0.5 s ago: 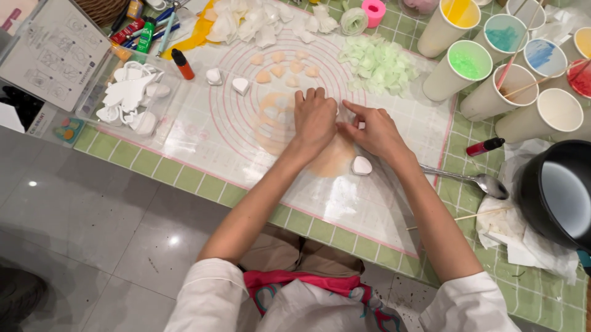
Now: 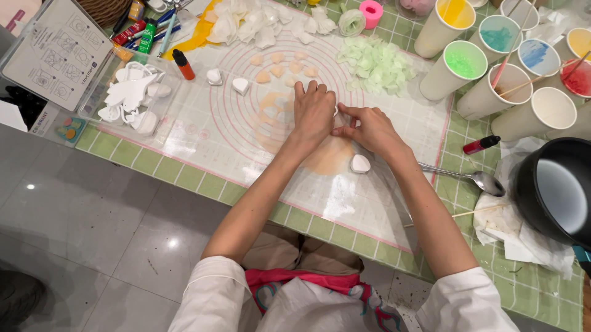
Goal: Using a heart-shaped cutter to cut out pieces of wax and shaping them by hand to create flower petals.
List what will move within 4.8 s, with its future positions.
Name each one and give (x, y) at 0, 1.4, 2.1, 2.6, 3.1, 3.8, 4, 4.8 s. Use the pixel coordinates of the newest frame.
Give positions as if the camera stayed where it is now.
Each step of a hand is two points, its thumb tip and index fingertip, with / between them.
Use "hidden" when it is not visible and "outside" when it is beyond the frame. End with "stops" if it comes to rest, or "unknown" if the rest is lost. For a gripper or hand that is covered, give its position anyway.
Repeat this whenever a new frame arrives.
white heart-shaped cutter ring: hidden hidden (328, 112) (324, 106) (321, 95) (323, 99) (323, 99) (342, 128)
left hand: (327, 113)/(327, 108) (324, 120)/(329, 115) (320, 117)/(320, 112) (320, 113)/(327, 105) (321, 98)/(323, 97) (320, 106)/(325, 97) (318, 104)/(324, 95) (345, 128)/(344, 120)
right hand: (333, 136)/(340, 107) (333, 134)/(341, 106) (333, 135)/(341, 106) (334, 135)/(342, 106) (333, 127)/(340, 97) (320, 110)/(326, 108) (319, 110)/(324, 108) (350, 137)/(348, 120)

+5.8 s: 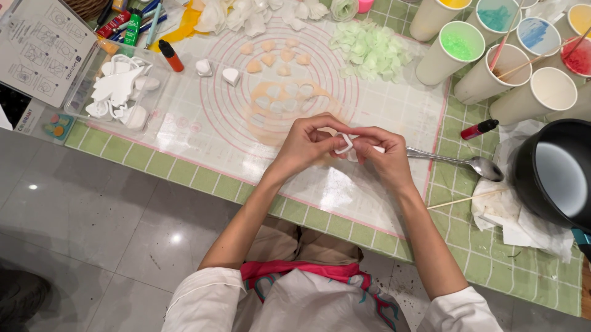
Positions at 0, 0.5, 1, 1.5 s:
white heart-shaped cutter ring: (344, 144) (344, 152) (327, 169) (327, 184)
thin peach wax petal: (343, 144) (350, 147) (368, 123) (358, 126)
left hand: (344, 143)/(350, 133) (340, 155)/(345, 147) (329, 162)/(339, 157) (352, 136)/(350, 129)
right hand: (356, 142)/(351, 135) (355, 146)/(350, 145) (380, 126)/(374, 123) (369, 133)/(365, 126)

